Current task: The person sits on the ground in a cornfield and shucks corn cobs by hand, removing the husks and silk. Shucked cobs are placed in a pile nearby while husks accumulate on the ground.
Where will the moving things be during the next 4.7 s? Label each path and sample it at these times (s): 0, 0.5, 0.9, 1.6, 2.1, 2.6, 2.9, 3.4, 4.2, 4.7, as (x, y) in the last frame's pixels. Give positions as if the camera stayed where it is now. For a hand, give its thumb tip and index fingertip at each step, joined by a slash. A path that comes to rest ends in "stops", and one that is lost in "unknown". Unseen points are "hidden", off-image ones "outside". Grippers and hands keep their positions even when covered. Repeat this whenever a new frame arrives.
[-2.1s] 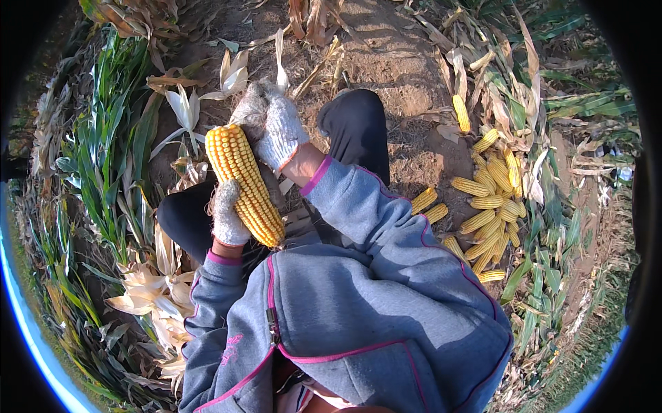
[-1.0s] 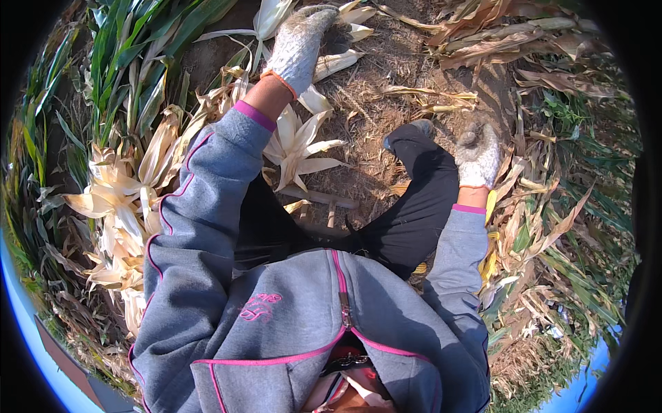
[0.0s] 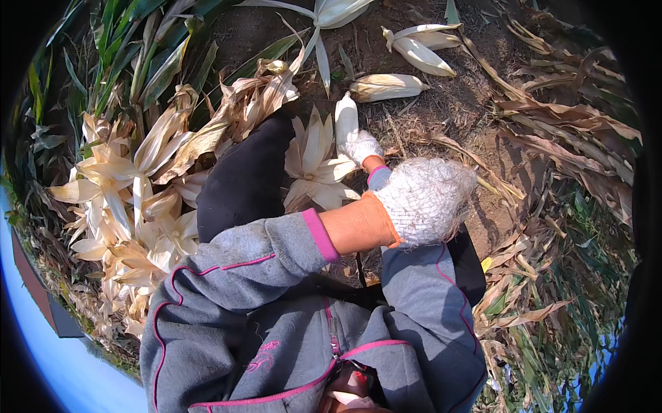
ear of corn: (346, 124) (403, 185) (496, 188) (447, 152) (452, 186) (464, 195) (465, 165) (470, 171) (466, 159) (449, 172)
left hand: (456, 214)/(463, 183) (412, 126)/(422, 105) (474, 142)/(482, 110) (463, 74)/(466, 84) (463, 176)/(472, 159) (471, 183)/(472, 174) (479, 141)/(481, 146) (472, 160)/(480, 150) (457, 139)/(469, 120) (425, 49)/(436, 43)
right hand: (341, 145)/(357, 137) (419, 169)/(410, 166) (554, 213)/(537, 168) (457, 161)/(459, 145) (510, 159)/(498, 149) (566, 183)/(555, 158) (485, 149)/(474, 127) (482, 150)/(468, 131) (440, 165)/(463, 133) (447, 201)/(442, 156)

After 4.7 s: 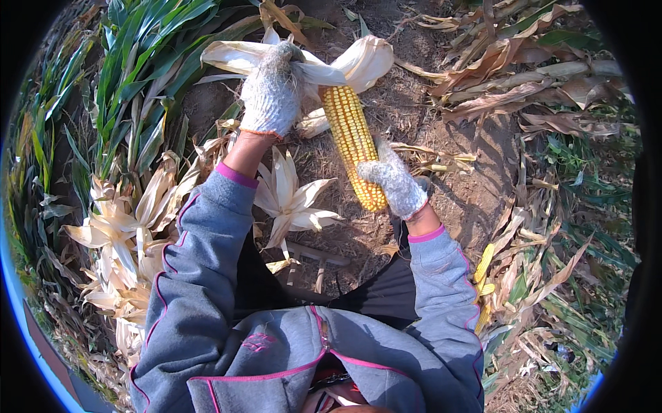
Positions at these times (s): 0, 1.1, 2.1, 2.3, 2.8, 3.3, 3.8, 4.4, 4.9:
ear of corn: (353, 147) (363, 148) (404, 95) (356, 172) (369, 140) (363, 147) (390, 162) (461, 220) (505, 263)
pale corn husk: hidden hidden hidden hidden hidden (333, 59) (160, 49) (197, 119) (197, 119)
left hand: (293, 69)/(300, 62) (370, 104)/(361, 82) (290, 52)/(287, 40) (298, 61)/(297, 50) (347, 106)/(334, 93) (298, 68)/(314, 76) (147, 52)/(178, 31) (229, 45)/(250, 40) (238, 62)/(255, 55)
right hand: (358, 169)/(353, 141) (338, 169)/(370, 131) (360, 109)/(387, 100) (337, 175)/(346, 173) (339, 162)/(351, 149) (335, 195)/(362, 167) (404, 181)/(395, 172) (393, 125)/(396, 116) (324, 117)/(317, 107)

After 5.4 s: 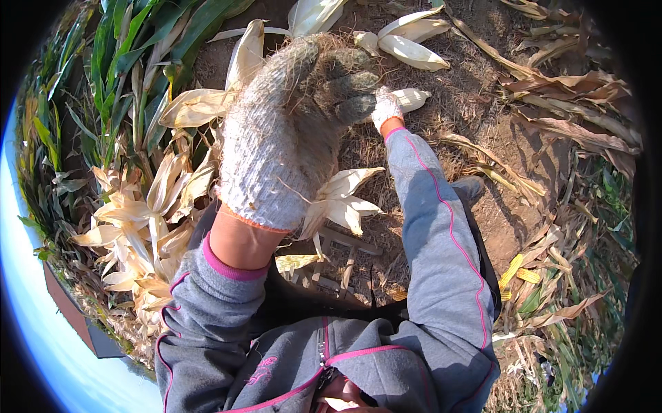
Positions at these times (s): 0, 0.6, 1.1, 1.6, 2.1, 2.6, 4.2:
ear of corn with brown silk: (391, 103) (418, 179) (464, 324) (475, 353) (388, 241) (431, 285) (508, 298)
left hand: (288, 61)/(318, 39) (396, 81)/(395, 71) (453, 132)/(448, 112) (488, 148)/(475, 102) outside (392, 22)/(392, 17) (440, 96)/(464, 94)
right hand: (371, 101)/(372, 99) (408, 147)/(415, 127) (460, 134)/(463, 108) (479, 129)/(466, 122) (533, 131)/(518, 120) (447, 122)/(446, 96) (494, 146)/(470, 110)

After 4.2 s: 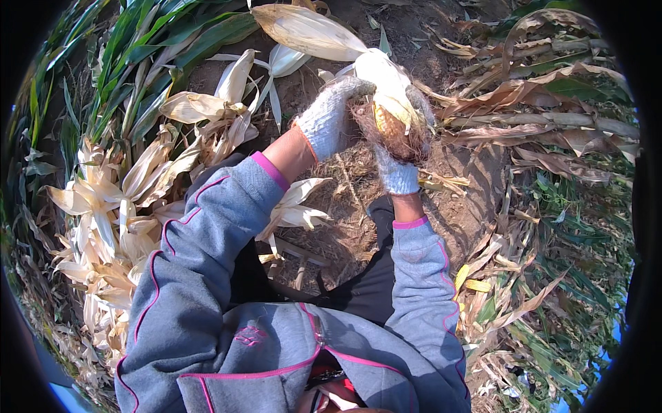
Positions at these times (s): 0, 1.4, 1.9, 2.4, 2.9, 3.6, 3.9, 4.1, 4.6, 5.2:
ear of corn with brown silk: (391, 98) (384, 176) (369, 104) (367, 96) (382, 156) (368, 118) (358, 108) (362, 113) (373, 134) (382, 176)
left hand: (368, 87)/(383, 89) (384, 189)/(399, 155) (366, 98)/(375, 100) (366, 96)/(377, 96) (405, 167)/(398, 128) (372, 104)/(377, 105) (374, 102)/(372, 97) (377, 99)/(380, 101) (394, 125)/(395, 120) (390, 199)/(397, 158)
right hand: (413, 133)/(394, 112) (493, 141)/(495, 135) (371, 157)/(379, 125) (367, 156)/(370, 131) (460, 128)/(456, 119) (402, 139)/(406, 129) (377, 148)/(382, 138) (388, 141)/(394, 132) (400, 144)/(401, 129) (497, 152)/(496, 141)

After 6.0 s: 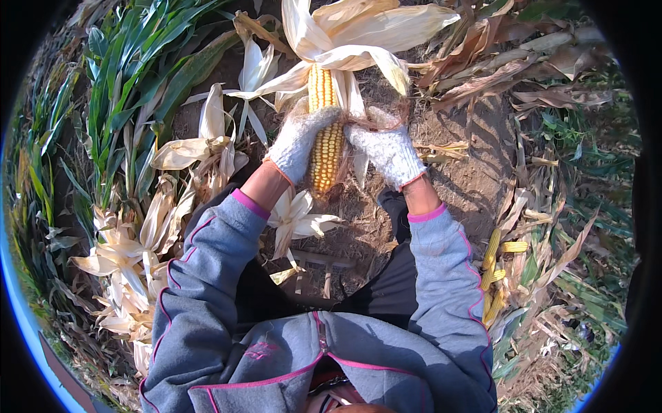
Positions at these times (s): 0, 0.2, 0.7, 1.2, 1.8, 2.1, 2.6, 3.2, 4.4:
ear of corn with brown silk: (326, 129) (329, 131) (344, 178) (321, 125) (291, 107) (269, 97) (239, 88) hidden (353, 195)
large pale corn husk: hidden hidden hidden hidden hidden hidden hidden (301, 108) (357, 78)
left hand: (334, 107)/(334, 101) (338, 114)/(340, 106) (342, 160)/(358, 153) (306, 86)/(323, 85) (247, 67)/(278, 63) (215, 63)/(237, 54) (182, 62)/(203, 53) (331, 83)/(330, 65) (376, 152)/(376, 123)
right hand: (351, 129)/(352, 124) (353, 123)/(368, 108) (436, 98)/(451, 89) (377, 116)/(378, 97) (439, 93)/(435, 90) (324, 154)/(335, 116) (326, 203)/(329, 185) (342, 139)/(344, 112) (393, 120)/(388, 107)

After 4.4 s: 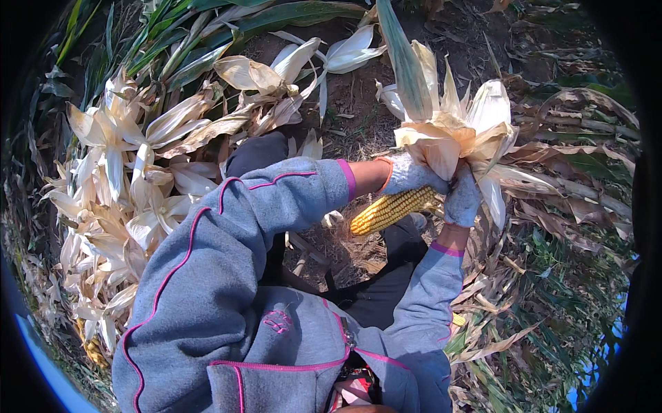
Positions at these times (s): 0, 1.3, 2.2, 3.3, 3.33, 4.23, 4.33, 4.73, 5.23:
ear of corn with brown silk: (393, 210) (384, 203) (398, 165) (462, 361) (458, 358) (454, 347) (464, 356) (341, 289) (395, 304)
large pale corn husk: (455, 129) (444, 105) (407, 65) (506, 377) (504, 375) (496, 364) (507, 385) (461, 287) (461, 287)
left hand: (444, 191)/(451, 170) (438, 121)/(444, 129) (408, 82)/(416, 89) (341, 151)/(337, 154) (338, 155)/(334, 157) (319, 186)/(316, 184) (317, 185)/(315, 184) (317, 185)/(315, 183) (337, 181)/(341, 173)
right hand: (452, 173)/(454, 161) (445, 193)/(435, 162) (390, 205)/(415, 184) (450, 351)/(459, 348) (444, 349)/(453, 347) (434, 340)/(441, 342) (443, 343)/(453, 349) (333, 292)/(331, 294) (374, 311)/(389, 315)

